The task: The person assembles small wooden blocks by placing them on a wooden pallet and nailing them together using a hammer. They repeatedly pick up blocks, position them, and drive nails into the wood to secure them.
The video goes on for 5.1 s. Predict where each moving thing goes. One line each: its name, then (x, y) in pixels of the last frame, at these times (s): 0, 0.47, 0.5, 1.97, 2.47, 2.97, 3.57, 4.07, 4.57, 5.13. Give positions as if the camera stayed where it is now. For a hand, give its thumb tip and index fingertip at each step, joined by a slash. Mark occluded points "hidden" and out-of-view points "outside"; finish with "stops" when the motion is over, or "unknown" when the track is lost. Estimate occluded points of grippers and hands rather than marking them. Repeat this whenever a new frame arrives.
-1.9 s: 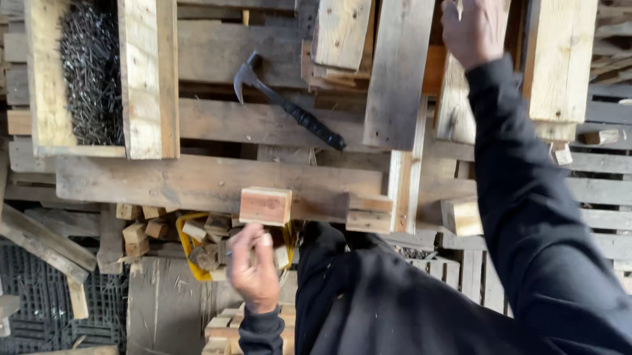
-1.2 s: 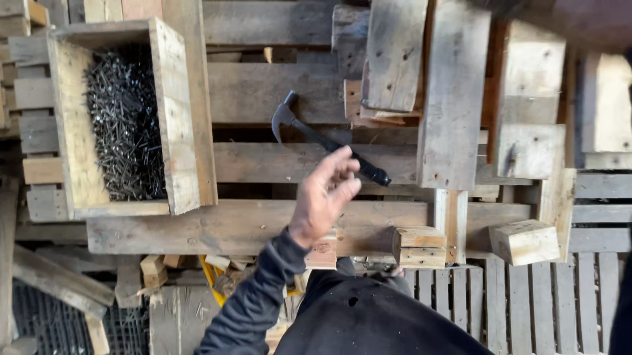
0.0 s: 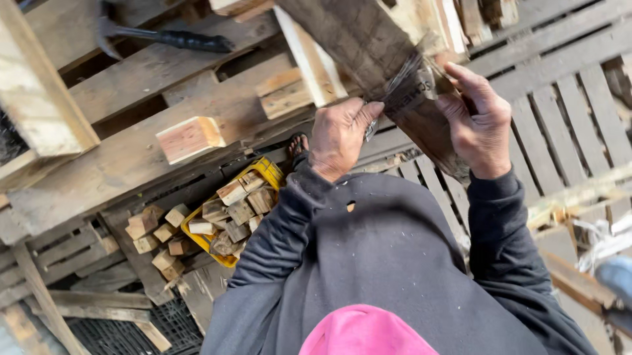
long weathered wooden plank: (367, 54) (538, 125) (546, 126) (293, 116) (298, 103) (313, 84) (293, 106) (288, 106) stops
crumpled clear plastic scrap: (400, 87) (296, 122) (278, 126) hidden hidden hidden hidden hidden hidden hidden
left hand: (380, 103)/(363, 121) (284, 181)/(268, 180) (262, 191)/(258, 186) (274, 156)/(245, 100) (314, 147)/(295, 130) (326, 116)/(303, 53) (315, 125)/(306, 59) (389, 95)/(375, 19) (383, 92)/(380, 27) (382, 91)/(381, 25)
right hand: (439, 94)/(448, 64) (546, 152)/(560, 128) (552, 154)/(570, 130) unknown

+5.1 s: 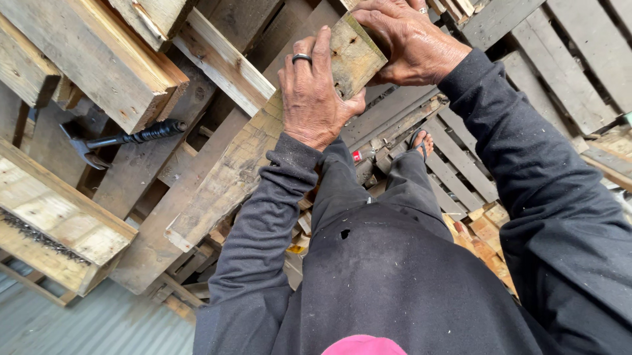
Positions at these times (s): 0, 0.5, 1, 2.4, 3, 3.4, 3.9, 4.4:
long weathered wooden plank: (269, 133) (280, 102) (268, 131) stops
handful of steel nails: hidden hidden hidden (55, 220) (72, 217) (28, 228) (25, 160) (81, 135)
left hand: (362, 92)/(325, 25) (414, 53)/outside (76, 225)/(71, 220) (41, 226)/(48, 212) (59, 229)/(61, 216) (39, 230)/(32, 221) (22, 165)/(27, 156) (55, 145)/(74, 115)
right hand: (368, 83)/(351, 22) (387, 48)/outside (174, 198)/(158, 201) (44, 223)/(46, 225) (47, 210)/(60, 205) outside outside/(1, 144) (65, 123)/(66, 121)

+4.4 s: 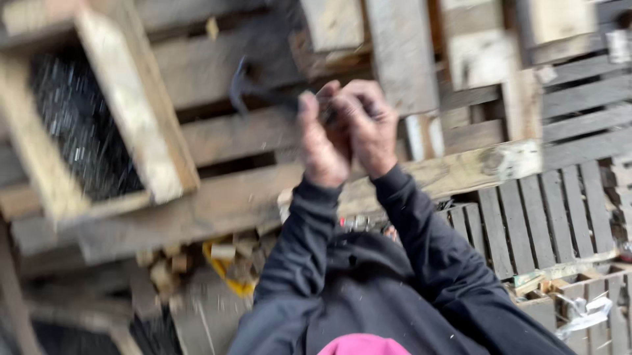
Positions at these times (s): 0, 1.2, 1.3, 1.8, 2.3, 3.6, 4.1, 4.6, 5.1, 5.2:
claw hammer with black handle: (276, 98) (276, 98) (276, 98) (265, 94) (444, 201) (583, 239) (566, 218) (551, 223) (582, 222) outside
handful of steel nails: (334, 110) (275, 122) (278, 129) (233, 166) (331, 182) (493, 175) (487, 145) (487, 128) (478, 126) (481, 124)
left hand: (303, 102)/(332, 94) (262, 116)/(269, 112) (256, 121)/(267, 117) (230, 162)/(240, 161) (326, 181)/(333, 178) (500, 179)/(503, 172) (495, 150)/(503, 141) (489, 134)/(491, 118) (482, 129)/(480, 126) (484, 130)/(483, 129)
right hand: (341, 98)/(340, 97) (279, 111)/(277, 105) (287, 120)/(288, 104) (310, 126)/(319, 112) (413, 229)/(406, 214) (510, 273)/(498, 267) (510, 256)/(499, 260) (531, 270)/(514, 270) (552, 265)/(534, 269) outside/(625, 319)

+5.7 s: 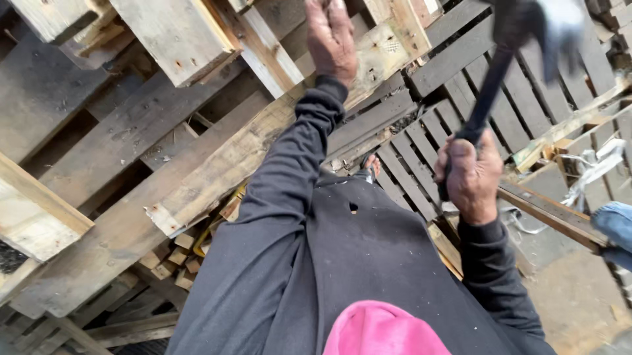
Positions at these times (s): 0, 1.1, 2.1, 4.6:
claw hammer with black handle: (491, 89) (404, 129) (424, 118) (401, 85)
handful of steel nails: hidden (328, 33) (368, 57) hidden
left hand: (340, 6)/(343, 9) (336, 43)/(337, 36) (377, 63)/(376, 53) (236, 60)/(248, 75)
right hand: (455, 146)/(449, 149) (397, 169)/(399, 173) (405, 159)/(408, 163) (410, 134)/(418, 136)

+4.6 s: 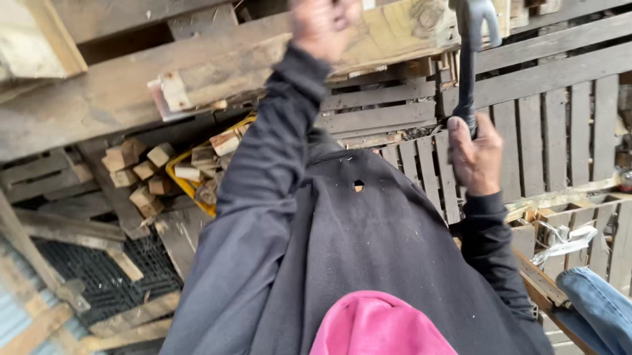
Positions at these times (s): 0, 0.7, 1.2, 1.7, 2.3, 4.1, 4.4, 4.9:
claw hammer with black handle: (467, 69) hidden hidden hidden hidden outside outside (403, 98)
handful of steel nails: hidden hidden hidden hidden hidden (298, 91) (277, 81) (312, 90)
left hand: outside (289, 96)/(270, 72) (321, 102)/(300, 31) (314, 90)/(292, 55) (309, 87)/(291, 64) (302, 74)/(311, 71) (271, 66)/(281, 60) (294, 71)/(307, 73)

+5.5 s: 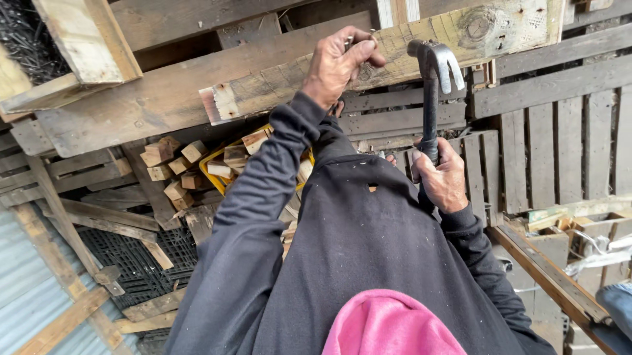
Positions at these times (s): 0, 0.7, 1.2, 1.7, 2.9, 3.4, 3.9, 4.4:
claw hammer with black handle: (431, 113) (460, 107) (481, 90) (461, 92) (457, 102) (443, 103) (434, 110) (449, 97)
handful of steel nails: (357, 41) (385, 56) (327, 19) (323, 15) hidden (346, 53) (364, 64) (304, 33)
left hand: (373, 44)/(376, 43) (394, 61)/(399, 49) (336, 15)/(341, 2) (329, 13)/(332, 9) unknown
right hand: (416, 153)/(418, 147) (434, 153)/(436, 157) (445, 145)/(445, 148) (456, 133)/(455, 143) (436, 136)/(438, 144) (423, 141)/(424, 148) (412, 155)/(414, 159) (431, 144)/(426, 147)

